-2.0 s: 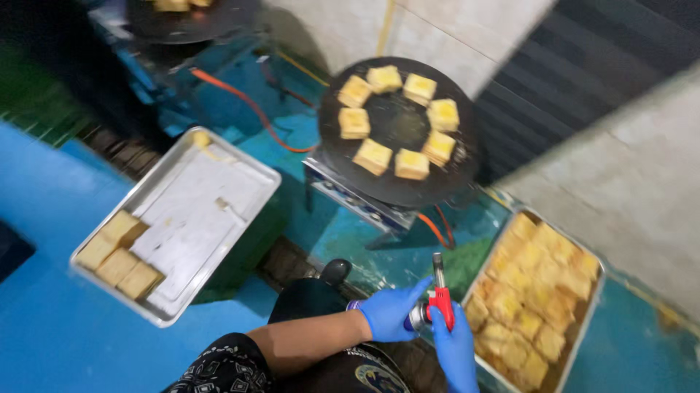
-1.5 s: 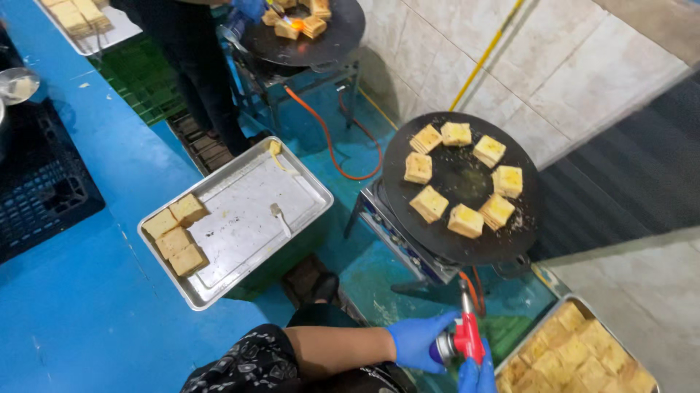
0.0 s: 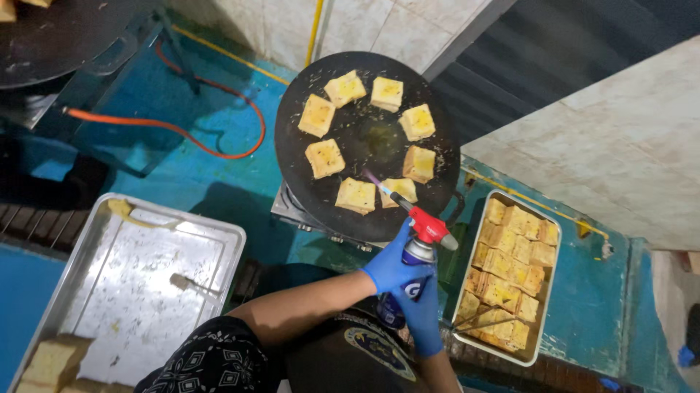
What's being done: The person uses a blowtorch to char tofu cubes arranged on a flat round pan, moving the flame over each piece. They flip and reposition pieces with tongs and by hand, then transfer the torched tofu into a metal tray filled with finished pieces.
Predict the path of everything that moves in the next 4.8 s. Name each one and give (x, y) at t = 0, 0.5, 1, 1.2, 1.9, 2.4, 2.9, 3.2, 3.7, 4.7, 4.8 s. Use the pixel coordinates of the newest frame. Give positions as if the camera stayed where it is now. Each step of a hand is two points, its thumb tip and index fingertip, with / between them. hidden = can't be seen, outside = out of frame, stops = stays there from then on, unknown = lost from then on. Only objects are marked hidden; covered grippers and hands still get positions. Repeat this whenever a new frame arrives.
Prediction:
blowtorch with red head and purple gas canister: (416, 258) (405, 247) (400, 241) (400, 255) (402, 243) (404, 248) (404, 252) (410, 256) (410, 251) (413, 258) (414, 261)
left hand: (429, 272)/(412, 216) (304, 236)/(303, 235) (264, 253)/(261, 252) (261, 253)/(258, 252) (256, 260)/(253, 259) stops
right hand: (393, 285)/(420, 262) (394, 272)/(419, 232) (388, 267)/(415, 226) (386, 281)/(417, 238) (385, 265)/(421, 230) (388, 269)/(422, 233) (387, 273)/(423, 236) (394, 278)/(429, 241) (394, 274)/(430, 240) (398, 281)/(433, 245) (399, 286)/(434, 248)

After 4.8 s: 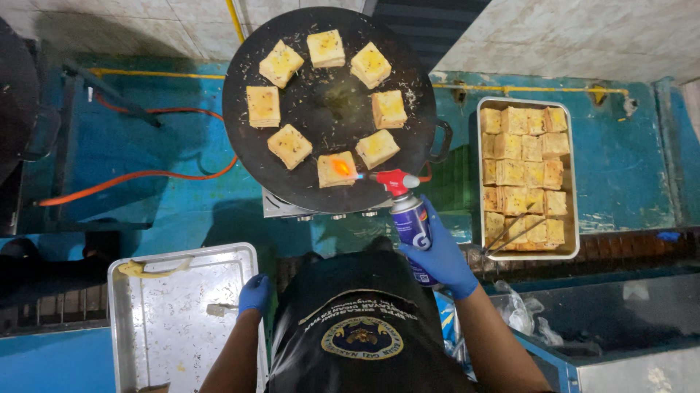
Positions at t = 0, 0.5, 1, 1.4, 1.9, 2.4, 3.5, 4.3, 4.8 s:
blowtorch with red head and purple gas canister: (409, 218) (418, 198) (441, 169) (461, 163) (448, 171) (464, 169) (460, 183) (463, 188) (470, 184)
left hand: (270, 270)/(267, 268) (282, 264)/(280, 261) (301, 262)/(299, 259) (306, 271)/(302, 272) (310, 264)/(305, 265) (314, 261)/(308, 261) (317, 254)/(310, 254) (316, 251)/(309, 251) (315, 250)/(306, 249)
right hand: (402, 249)/(424, 197) (413, 228)/(431, 177) (437, 197)/(454, 147) (455, 190)/(474, 141) (446, 201)/(459, 149) (460, 195)/(475, 149) (458, 210)/(469, 161) (463, 214)/(471, 166) (464, 209)/(479, 161)

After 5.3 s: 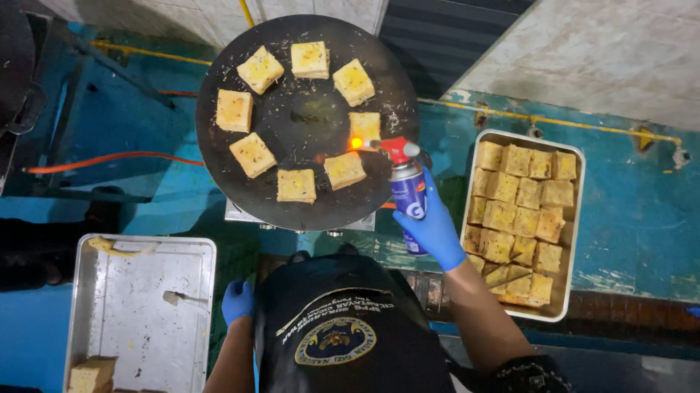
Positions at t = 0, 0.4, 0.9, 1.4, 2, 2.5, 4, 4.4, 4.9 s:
blowtorch with red head and purple gas canister: (408, 188) (403, 158) (405, 185) (410, 163) (416, 176) (420, 175) (424, 160) (429, 169) (430, 191)
right hand: (396, 215)/(427, 167) (392, 185)/(421, 138) (395, 213)/(422, 163) (399, 190)/(428, 141) (405, 203)/(433, 154) (409, 203)/(438, 155) (412, 187)/(442, 139) (418, 196)/(446, 150) (418, 215)/(446, 173)

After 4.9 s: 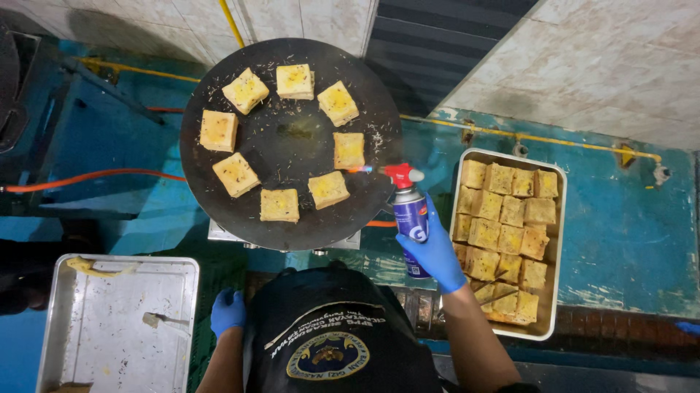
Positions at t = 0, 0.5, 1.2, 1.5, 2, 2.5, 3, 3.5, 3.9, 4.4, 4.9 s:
blowtorch with red head and purple gas canister: (410, 213) (403, 182) (361, 145) (345, 133) (338, 152) (328, 131) (338, 148) (336, 133) (345, 148) (348, 126) (353, 153)
left hand: (238, 287)/(230, 285) (223, 301)/(213, 299) (188, 275)/(181, 274) (180, 259)/(174, 257) (167, 242)/(161, 238) (149, 257)/(145, 256) (154, 248)/(150, 247) (151, 253)/(148, 252) (155, 251)/(151, 249) (154, 258)/(149, 256) (157, 251)/(151, 249)
right hand: (398, 237)/(426, 194) (393, 208)/(421, 165) (347, 169)/(380, 126) (330, 156)/(365, 115) (319, 174)/(362, 138) (310, 154)/(349, 117) (317, 168)/(363, 136) (317, 156)/(358, 121) (325, 168)/(371, 134) (328, 147)/(372, 115) (334, 172)/(378, 142)

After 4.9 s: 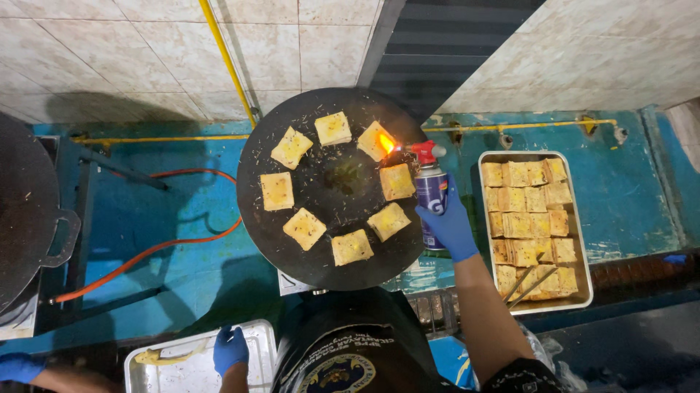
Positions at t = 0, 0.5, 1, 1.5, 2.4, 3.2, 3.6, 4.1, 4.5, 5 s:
blowtorch with red head and purple gas canister: (430, 188) (422, 167) (419, 185) (414, 173) (369, 153) (363, 162) (380, 156) (367, 166) (380, 168) (368, 178)
left hand: (238, 322)/(228, 321) (234, 326)/(225, 324) (241, 317)/(231, 315) (239, 322)/(230, 320) (232, 337)/(224, 336) (234, 334)/(226, 332) (234, 331)/(225, 330) (234, 330)/(224, 329) (233, 325)/(223, 324) (236, 322)/(225, 320)
right hand: (418, 209)/(449, 174) (409, 190)/(438, 154) (409, 207)/(436, 169) (403, 196)/(428, 161) (359, 176)/(382, 135) (354, 187)/(378, 146) (368, 179)/(396, 140) (356, 189)/(382, 149) (369, 191)/(394, 152) (357, 199)/(382, 160)

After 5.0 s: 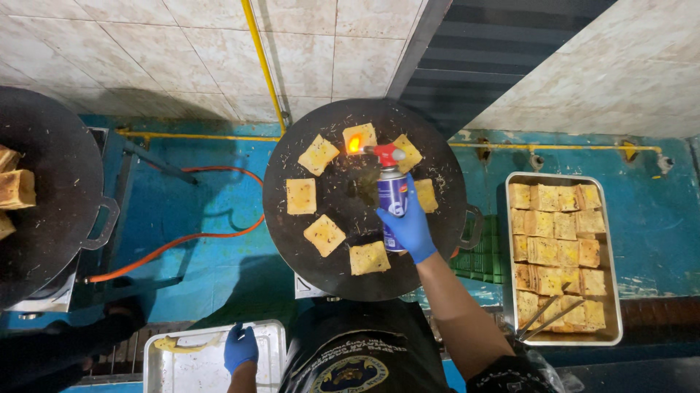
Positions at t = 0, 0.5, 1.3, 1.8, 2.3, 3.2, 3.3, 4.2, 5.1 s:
blowtorch with red head and purple gas canister: (392, 191) (407, 190) (408, 195) (405, 198) (389, 200) (375, 196) (377, 192) (380, 193) (373, 187)
left hand: (250, 320)/(240, 317) (253, 320)/(244, 317) (252, 324)/(243, 321) (252, 321)/(239, 318) (252, 326)/(240, 322) (250, 332)/(238, 329) (249, 334)/(237, 330) (254, 330)/(241, 327) (250, 336)/(238, 333)
right hand: (379, 211)/(407, 174) (393, 209)/(423, 175) (393, 213)/(422, 184) (389, 215)/(420, 186) (374, 219)/(406, 188) (363, 217)/(387, 180) (364, 213)/(387, 178) (369, 216)/(392, 176) (363, 210)/(386, 171)

